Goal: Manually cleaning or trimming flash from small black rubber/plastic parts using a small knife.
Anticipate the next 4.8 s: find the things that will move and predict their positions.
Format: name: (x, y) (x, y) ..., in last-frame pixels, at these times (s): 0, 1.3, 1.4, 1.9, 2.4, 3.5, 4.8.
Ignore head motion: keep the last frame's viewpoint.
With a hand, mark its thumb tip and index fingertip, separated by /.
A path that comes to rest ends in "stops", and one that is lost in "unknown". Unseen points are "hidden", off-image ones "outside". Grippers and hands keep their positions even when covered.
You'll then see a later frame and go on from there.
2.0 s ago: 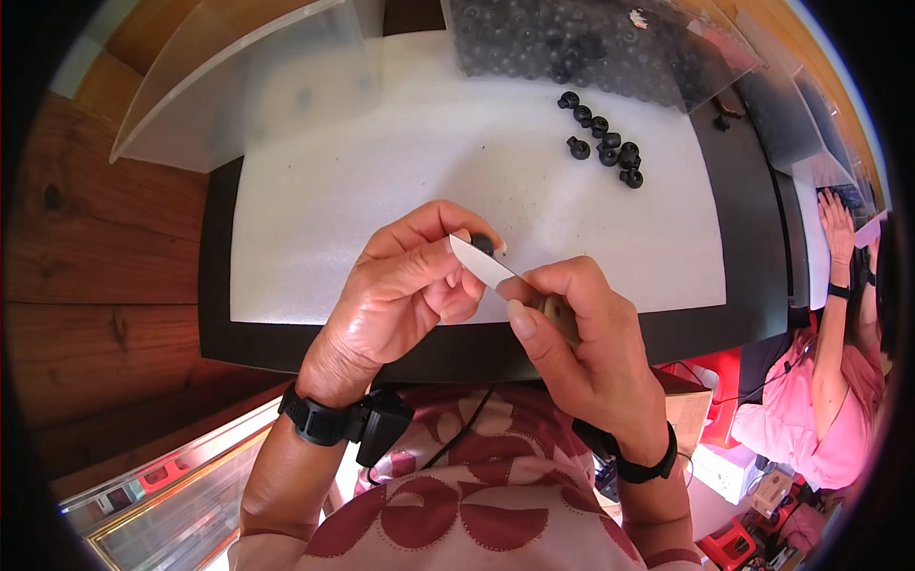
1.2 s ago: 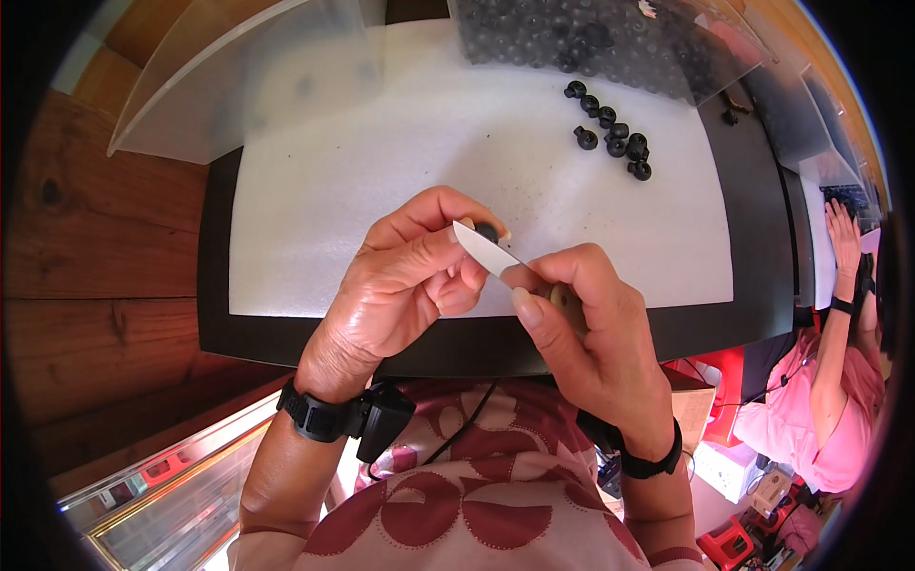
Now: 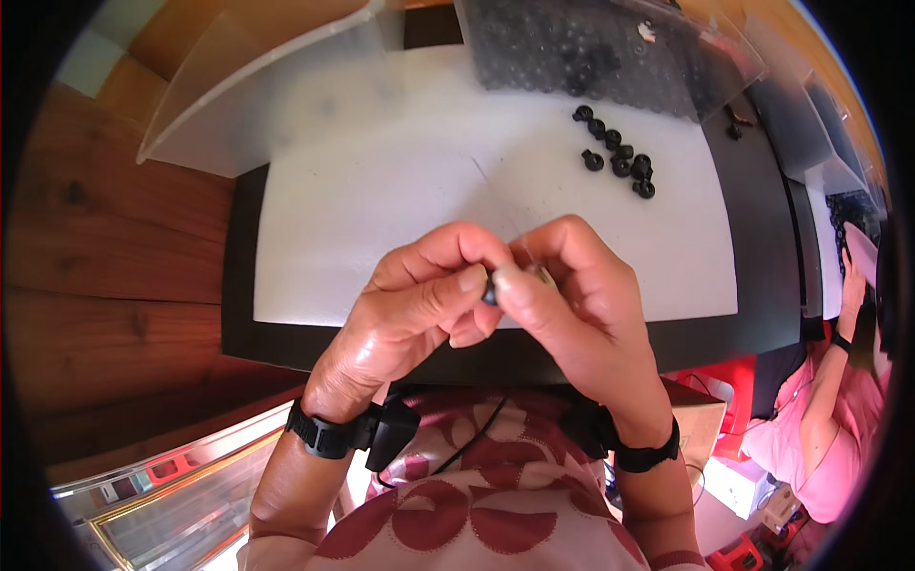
small knife: (523, 240) (671, 285) (672, 281) (589, 240) (542, 224) (517, 284) (520, 240)
small round black part: (593, 161) (591, 157) (587, 169) (523, 257) (499, 259) (490, 247) (484, 271)
left hand: (477, 262)/(504, 267) (580, 172)/(580, 155) (580, 190)/(576, 174) (501, 252)/(512, 248) (473, 240)/(502, 248) (460, 239)/(487, 233) (458, 247)/(486, 245)
right hand: (500, 275)/(522, 271) (657, 300)/(648, 293) (660, 297)/(648, 290) (570, 281)/(576, 259) (517, 252)/(527, 249) (522, 309)/(542, 288) (498, 258)/(512, 259)

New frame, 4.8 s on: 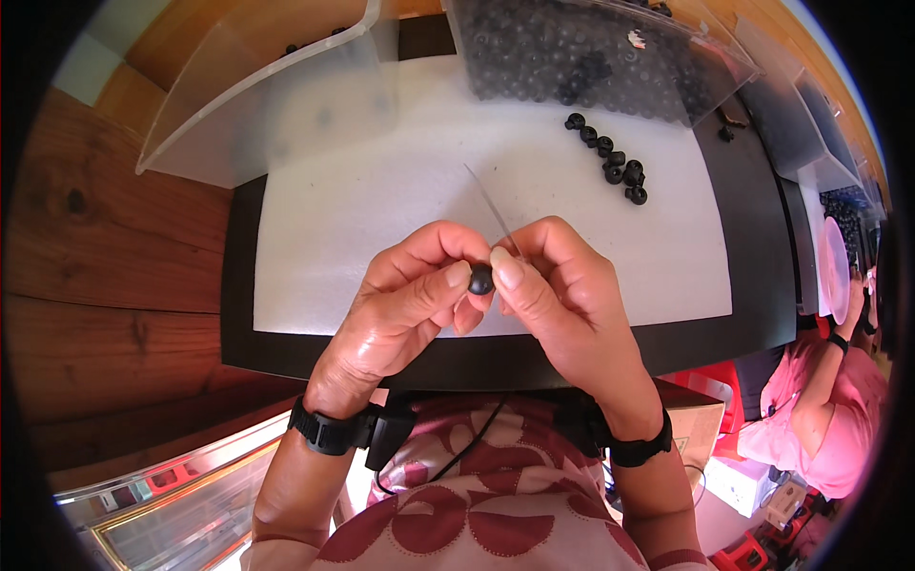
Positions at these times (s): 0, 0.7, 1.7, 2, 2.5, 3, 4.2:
small knife: (515, 248) (612, 263) (658, 266) (594, 235) (573, 247) (553, 248) (522, 311)
small round black part: (575, 121) (575, 121) (562, 149) (570, 257) (532, 251) (510, 283) (495, 272)
left hand: (454, 257)/(482, 254) (313, 65)/(350, 52) (556, 154)/(553, 161) (558, 246)/(572, 259) (505, 237)/(530, 264) (487, 260)/(515, 288) (468, 254)/(497, 272)
right hand: (494, 266)/(507, 267) (595, 296)/(597, 285) (637, 285)/(633, 277) (573, 271)/(580, 253) (547, 277)/(553, 262) (528, 276)/(537, 269) (533, 333)/(549, 304)

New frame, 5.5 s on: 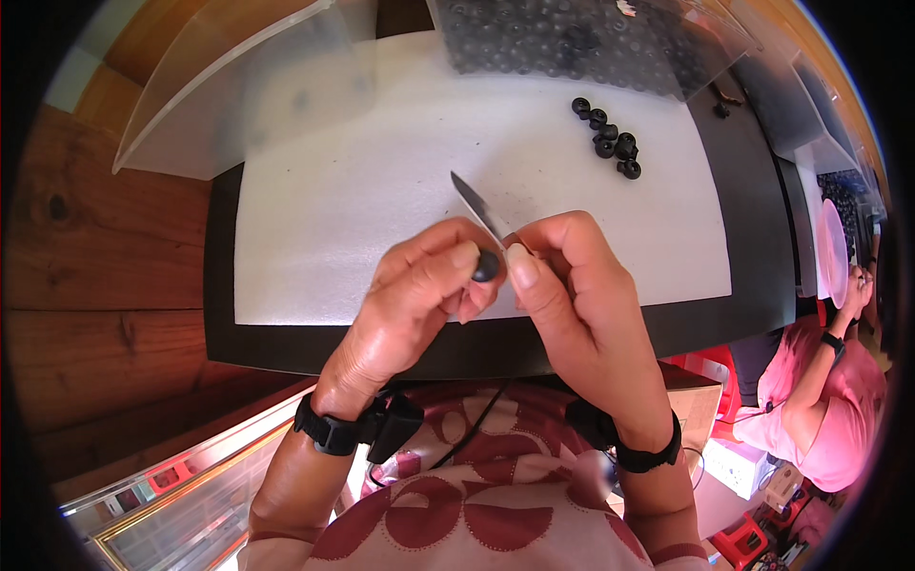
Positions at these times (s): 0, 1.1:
small knife: (503, 243) (554, 227)
small round black part: (485, 266) (353, 134)
left hand: (462, 247)/(494, 269) (315, 117)/(368, 154)

